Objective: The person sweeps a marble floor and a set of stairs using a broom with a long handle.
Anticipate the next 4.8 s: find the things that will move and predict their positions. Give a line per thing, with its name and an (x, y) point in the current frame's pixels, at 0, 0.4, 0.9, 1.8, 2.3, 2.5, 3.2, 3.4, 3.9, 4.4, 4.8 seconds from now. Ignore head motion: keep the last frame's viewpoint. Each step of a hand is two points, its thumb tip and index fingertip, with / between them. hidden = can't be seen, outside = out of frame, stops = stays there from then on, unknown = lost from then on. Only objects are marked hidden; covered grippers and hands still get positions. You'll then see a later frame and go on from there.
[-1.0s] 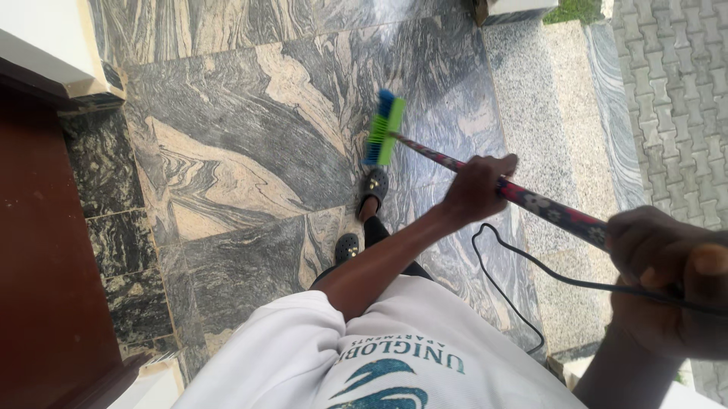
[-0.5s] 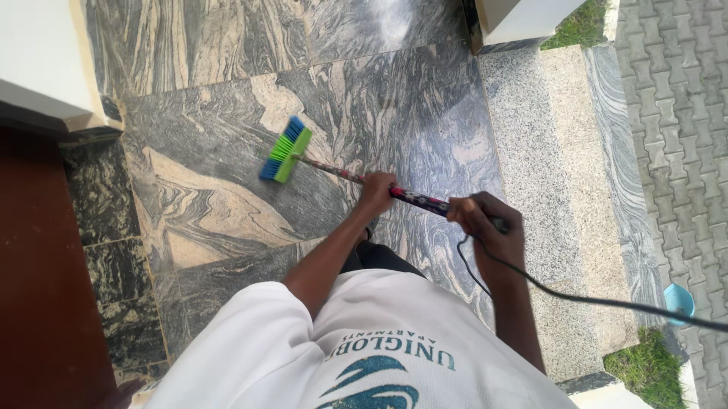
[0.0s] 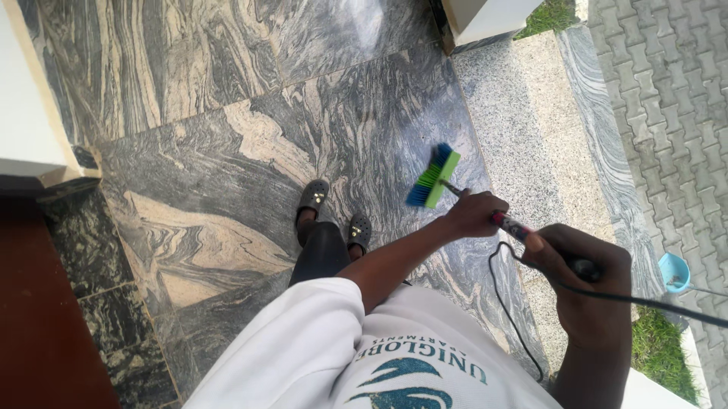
green and blue broom with long floral handle: (457, 192) (390, 116) (362, 92) outside (463, 19) (516, 37) outside outside outside outside outside
left hand: (495, 219)/(496, 219) (460, 153)/(455, 154) (411, 146)/(412, 141) (419, 72)/(423, 66) (482, 92)/(486, 89) (523, 112)/(529, 109) (502, 56)/(502, 53) (541, 72)/(545, 69) (687, 19)/(662, 22) (645, 8)/(630, 7) (676, 19)/(663, 13)
right hand: (537, 242)/(535, 243) (649, 173)/(604, 196) (448, 93)/(443, 96) (495, 15)/(484, 29) (563, 17)/(559, 23) (600, 24)/(597, 32) outside outside outside outside outside

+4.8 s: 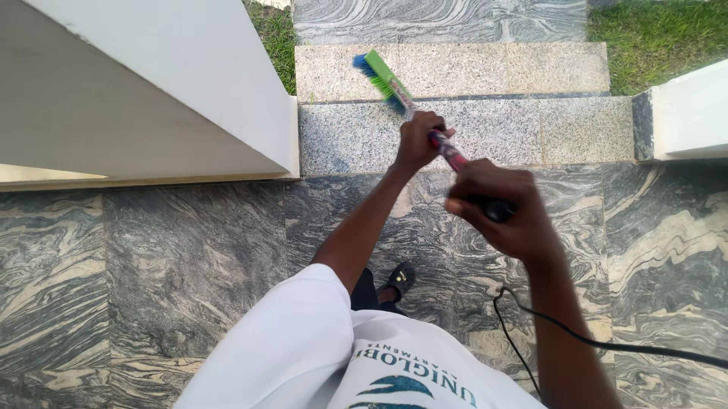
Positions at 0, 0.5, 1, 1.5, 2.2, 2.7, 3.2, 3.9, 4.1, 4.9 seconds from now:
green and blue broom with long floral handle: (407, 105) (498, 261) (492, 223) (533, 196) (489, 177) (526, 181) (466, 184) (529, 250) (583, 338) (553, 252)
left hand: (455, 133)/(440, 137) (561, 295)/(554, 294) (505, 255)/(495, 253) (526, 231)/(519, 227) (479, 208)/(478, 203) (534, 214)/(507, 213) (475, 205)/(458, 210) (587, 320)/(570, 311) (593, 391)/(590, 388) (534, 291)/(533, 286)
right hand: (449, 207)/(461, 203) outside (613, 359)/(596, 377) (677, 381)/(647, 394) (572, 291)/(556, 312) (694, 351)/(629, 357) (544, 311)/(543, 328) unknown

